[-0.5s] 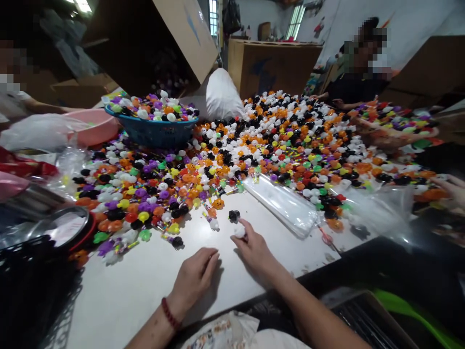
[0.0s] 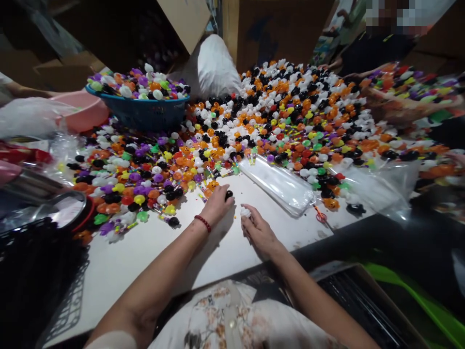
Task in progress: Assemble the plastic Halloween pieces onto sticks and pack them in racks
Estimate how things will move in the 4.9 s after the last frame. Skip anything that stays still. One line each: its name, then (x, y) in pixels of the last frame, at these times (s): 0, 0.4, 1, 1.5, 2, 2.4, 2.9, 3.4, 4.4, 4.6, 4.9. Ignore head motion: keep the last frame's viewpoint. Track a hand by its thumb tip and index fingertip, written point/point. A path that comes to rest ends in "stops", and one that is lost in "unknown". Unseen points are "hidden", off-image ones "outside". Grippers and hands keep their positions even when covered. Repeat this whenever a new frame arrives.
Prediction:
black plastic topper: (229, 195) (209, 219) (215, 243) (221, 256) (213, 247) (228, 208) (248, 182) stops
purple-yellow stick with white ball: (246, 215) (227, 229) (232, 239) (237, 251) (225, 244) (243, 212) (259, 194) stops
stick with white ball head: hidden hidden hidden hidden hidden hidden (201, 192) (232, 210) (236, 215) (239, 214) (247, 213)
orange pumpkin stick with white ball: hidden hidden hidden hidden hidden hidden hidden (206, 173) (230, 190) (236, 193) (233, 195)
left hand: (231, 196)/(232, 192) (209, 209)/(211, 215) (215, 230)/(219, 240) (223, 238)/(223, 249) (214, 232)/(215, 246) (198, 243)/(198, 240) (139, 234)/(141, 229) (212, 171)/(212, 175) (231, 174)/(229, 174) (226, 180)/(228, 182) (211, 166)/(207, 173)
right hand: (242, 217)/(241, 206) (225, 232)/(223, 224) (228, 245)/(227, 236) (227, 249)/(230, 251) (223, 246)/(222, 251) (244, 214)/(241, 214) (204, 204)/(200, 204) (226, 214)/(229, 216) (240, 220)/(234, 213) (239, 222)/(235, 216) (241, 216)/(243, 223)

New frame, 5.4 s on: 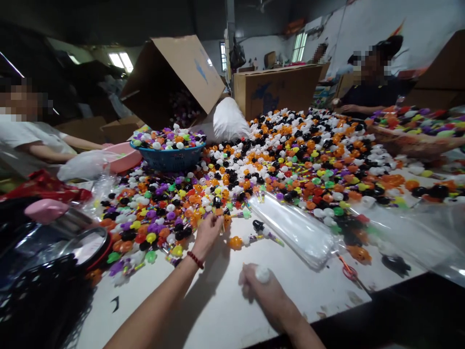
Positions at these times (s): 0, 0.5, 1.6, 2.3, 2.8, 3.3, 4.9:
stick with white ball head: (262, 274) (260, 261) (237, 267) (248, 265) (247, 267) (254, 284) hidden
orange pumpkin stick with yellow ball: hidden hidden (209, 222) (281, 270) stops
black-topped Halloween stick: (217, 214) (251, 227) stops
left hand: (222, 216)/(220, 226) (224, 247)/(224, 257) (206, 217)/(205, 214) (237, 239)/(241, 238) (215, 220)/(212, 218) (215, 244)/(215, 243) (257, 178)/(256, 176)
right hand: (244, 262)/(242, 279) (242, 255)/(242, 250) (237, 277)/(235, 271) (241, 274)/(244, 279) (241, 274)/(243, 276) (241, 275)/(237, 277) unknown

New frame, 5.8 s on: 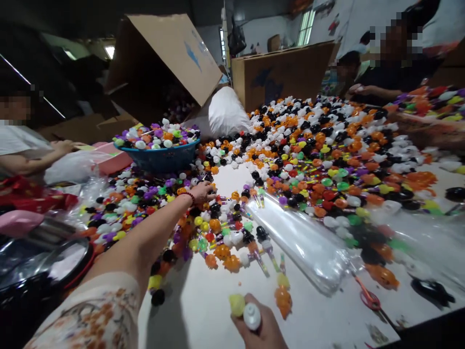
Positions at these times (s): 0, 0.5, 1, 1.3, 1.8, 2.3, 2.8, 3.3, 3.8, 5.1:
stick with white ball head: hidden (255, 303) (269, 298) (262, 301) (257, 303) (253, 310) (255, 305) (276, 301) (280, 320) (269, 274)
stick with yellow ball head: hidden (239, 298) (254, 290) (246, 296) (245, 297) (240, 304) (243, 297) (243, 297) (241, 323) hidden
left hand: (217, 198)/(214, 195) (189, 209)/(189, 210) (216, 265)/(223, 267) (203, 222)/(206, 215) (209, 213)/(210, 211) (221, 218)/(221, 210) (221, 203)/(217, 198) (213, 248)/(220, 244) (224, 307)/(224, 313) (216, 220)/(218, 219)

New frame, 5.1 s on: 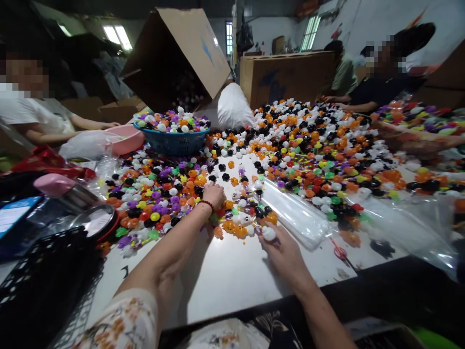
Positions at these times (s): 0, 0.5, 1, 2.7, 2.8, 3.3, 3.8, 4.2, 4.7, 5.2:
stick with white ball head: (268, 234) (259, 245) (250, 257) (250, 257) (250, 257) (247, 256) (245, 256) (244, 256) (243, 260) (244, 265)
left hand: (226, 195)/(226, 195) (231, 238)/(231, 226) (224, 260)/(221, 256) (225, 245)/(226, 254) (227, 246)/(226, 248) (243, 256)/(244, 256) (236, 253)/(236, 258) (234, 250)/(235, 253) (225, 243)/(230, 251) (229, 244)/(234, 256)

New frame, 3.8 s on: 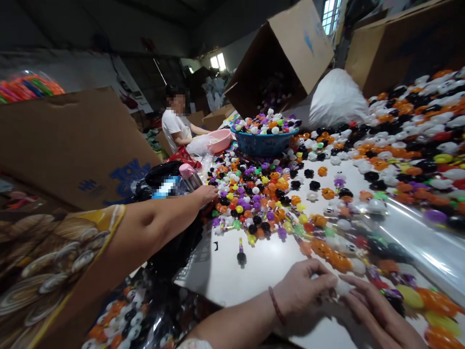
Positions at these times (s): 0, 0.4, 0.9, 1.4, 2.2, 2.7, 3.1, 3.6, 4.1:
stick with white ball head: (344, 289) (346, 290) (345, 294) (347, 301) (348, 313) (337, 327) (330, 310) (324, 293) (313, 301)
white ghost topper: (325, 293) (328, 289) (320, 284) (326, 289) (332, 303) (326, 313) (317, 299) (307, 280) (315, 293)
left hand: (340, 281)/(335, 286) (338, 275)/(336, 280) (325, 261)/(328, 274) (329, 264)/(332, 282) (336, 271)/(336, 297) (329, 275)/(328, 305) (319, 269)/(321, 298) (353, 277)/(365, 296) (306, 267)/(303, 285)
right hand: (349, 301)/(342, 278) (349, 293)/(338, 274) (347, 299)/(341, 283) (349, 303)/(339, 289) (347, 310)/(342, 308) (337, 331)/(336, 335) unknown

